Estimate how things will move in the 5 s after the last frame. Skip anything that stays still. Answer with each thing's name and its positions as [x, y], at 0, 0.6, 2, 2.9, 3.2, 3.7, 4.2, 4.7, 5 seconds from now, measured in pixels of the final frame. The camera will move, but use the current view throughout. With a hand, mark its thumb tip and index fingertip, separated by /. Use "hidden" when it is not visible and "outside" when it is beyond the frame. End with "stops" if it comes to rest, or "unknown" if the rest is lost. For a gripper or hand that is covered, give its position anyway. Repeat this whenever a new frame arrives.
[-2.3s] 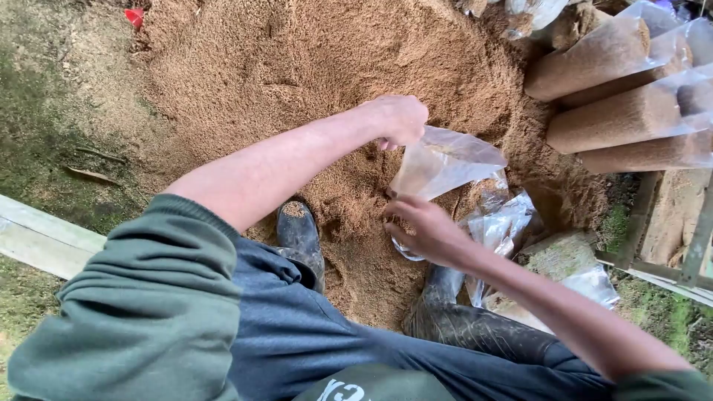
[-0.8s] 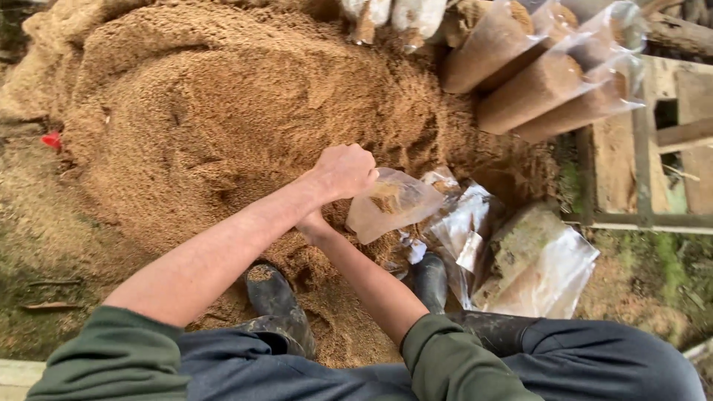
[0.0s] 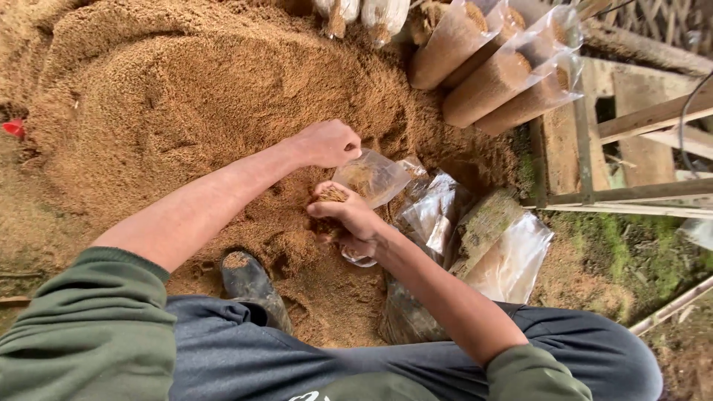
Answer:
clear plastic bag with sawdust: [372, 179] [354, 197] [357, 198] [362, 201] [365, 199] [366, 199] [361, 196] [356, 190] [356, 189]
left hand: [353, 149]/[340, 159] [353, 154]/[349, 163] [355, 156]/[358, 158] [360, 166]/[356, 172] [354, 131]/[353, 137] [358, 141]/[353, 144] [354, 155]/[348, 173] [338, 148]/[334, 165] [334, 149]/[329, 167]
right hand: [308, 211]/[313, 194] [357, 163]/[371, 150] [365, 191]/[364, 169] [361, 186]/[359, 166] [356, 188]/[358, 172] [356, 185]/[352, 177] [358, 182]/[355, 175] [360, 200]/[366, 202] [360, 191]/[355, 196]

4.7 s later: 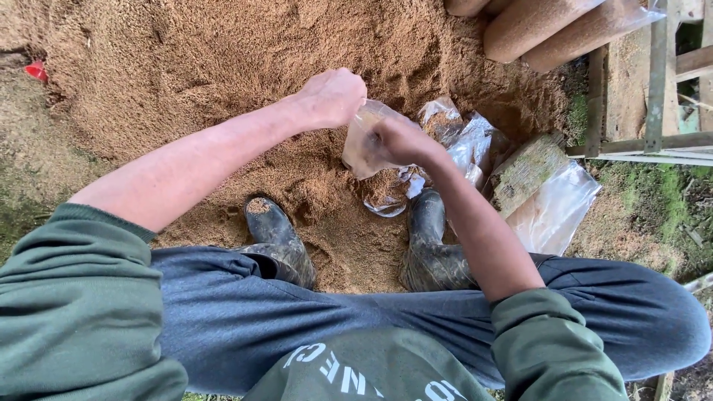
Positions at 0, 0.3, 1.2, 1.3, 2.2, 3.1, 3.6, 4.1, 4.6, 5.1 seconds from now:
clear plastic bag with sawdust: [369, 141] [369, 141] [370, 144] [369, 150] [396, 138] [357, 143] [364, 145] [365, 147] [358, 148] [368, 145]
left hand: [350, 94]/[346, 113] [346, 94]/[340, 115] [353, 101]/[345, 122] [350, 113]/[347, 133] [348, 124]/[349, 116] [354, 116]/[349, 127] [337, 109]/[329, 124] [348, 104]/[339, 121] [340, 105]/[342, 122] [352, 110]/[336, 125]
right hand: [374, 153]/[380, 155] [374, 143]/[368, 148] [376, 136]/[375, 144] [357, 143]/[357, 149] [353, 140]/[348, 147] [358, 139]/[359, 138] [456, 72]/[440, 85] [272, 188]/[289, 143] [217, 182]/[246, 159] [249, 155]/[272, 167]

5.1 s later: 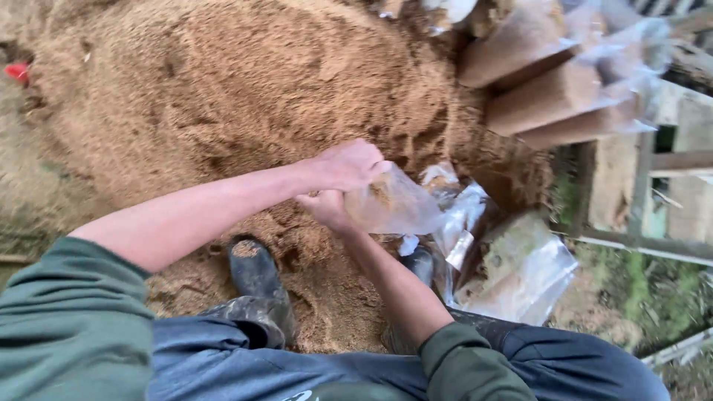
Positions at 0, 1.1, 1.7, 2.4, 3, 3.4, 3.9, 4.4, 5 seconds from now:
clear plastic bag with sawdust: [392, 203] [399, 226] [399, 215] [399, 226] [396, 220] [400, 219] [399, 220] [396, 222] [392, 221]
left hand: [381, 168]/[361, 177] [395, 181]/[382, 196] [401, 178]/[400, 187] [398, 195]/[399, 205] [384, 193]/[392, 200] [388, 192]/[390, 196] [384, 198]/[384, 206] [380, 203]/[384, 203] [363, 188]/[364, 195]
right hand: [274, 203]/[295, 217] [407, 212]/[394, 193] [400, 204]/[393, 203] [403, 212]/[401, 215] [400, 201]/[393, 204] [401, 205]/[389, 206] [400, 203]/[399, 211] [388, 209]/[393, 200] [443, 172]/[442, 166]

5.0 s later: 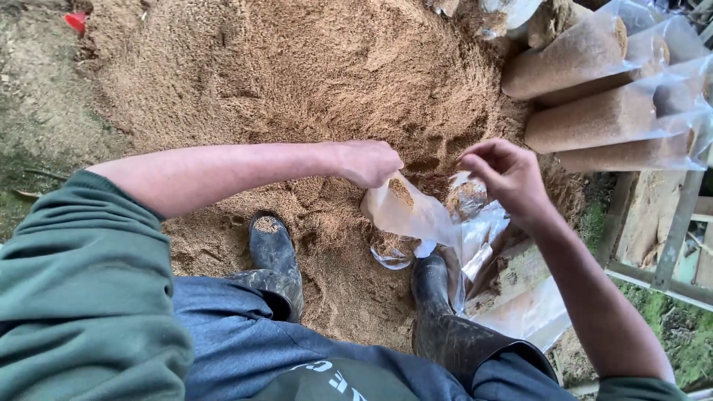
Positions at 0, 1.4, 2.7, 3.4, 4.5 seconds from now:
clear plastic bag with sawdust: [407, 209] [403, 194] [394, 201] [409, 211] [402, 207]
left hand: [382, 172]/[382, 180] [377, 149]/[372, 161] [407, 160]/[410, 159] [402, 218]/[394, 228] [378, 222]/[371, 237]
right hand: [466, 163]/[466, 158] [426, 152]/[435, 139] [405, 195]/[400, 180] [401, 192]/[398, 195] [395, 205]/[405, 210]

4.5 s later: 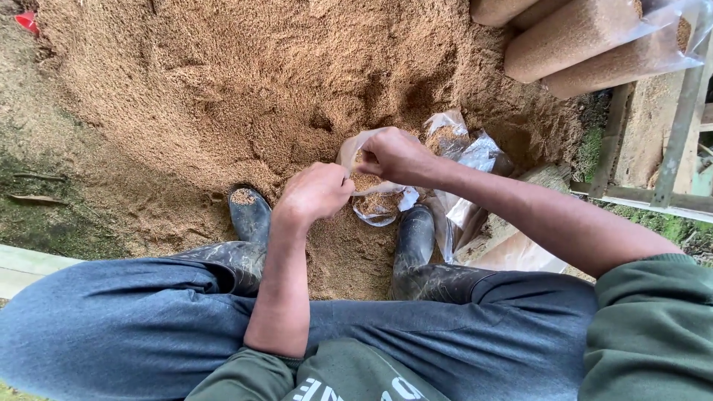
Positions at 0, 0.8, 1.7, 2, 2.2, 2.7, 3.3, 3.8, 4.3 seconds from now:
clear plastic bag with sawdust: [367, 167] [371, 154] [377, 165] [373, 165] [381, 153] [393, 139] [373, 132] [375, 126] [404, 151]
left hand: [343, 185]/[340, 202] [350, 164]/[348, 176] [358, 184]/[352, 199] [363, 174]/[359, 193] [360, 162]/[358, 180] [359, 145]/[365, 166] [367, 148]/[367, 177] [354, 147]/[349, 172] [362, 134]/[361, 135]
right hand: [360, 166]/[371, 170] [359, 163]/[372, 156] [377, 167]/[366, 156] [372, 166]/[381, 161] [380, 164]/[375, 161] [359, 234]/[353, 229] [274, 192]/[302, 140] [309, 154]/[300, 133] [309, 131]/[314, 128]

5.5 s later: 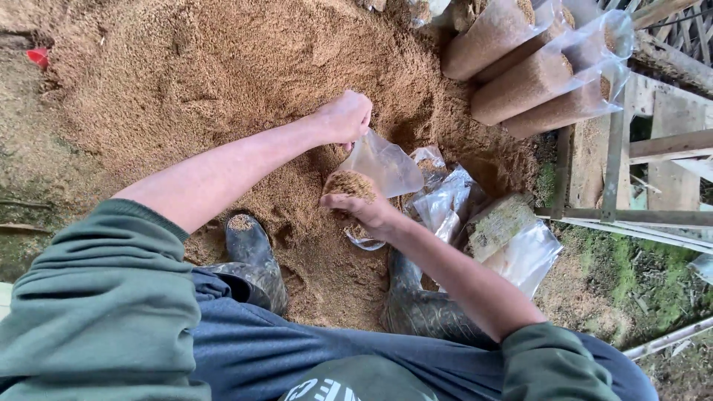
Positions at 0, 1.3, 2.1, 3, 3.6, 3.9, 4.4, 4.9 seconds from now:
clear plastic bag with sawdust: [379, 167] [365, 176] [367, 169] [364, 172] [375, 163] [377, 160] [383, 160] [380, 150]
left hand: [362, 128]/[356, 136] [373, 133]/[368, 146] [377, 136]/[359, 148] [382, 133]/[361, 148] [375, 122]/[358, 135] [379, 123]/[362, 132] [382, 120]/[365, 139] [372, 109]/[358, 112]
right hand: [321, 197]/[325, 186] [363, 144]/[373, 129] [391, 147]/[398, 132] [389, 155]/[382, 142] [385, 151]/[385, 150] [371, 151]/[386, 156] [381, 153]/[383, 151] [383, 158]/[384, 141]

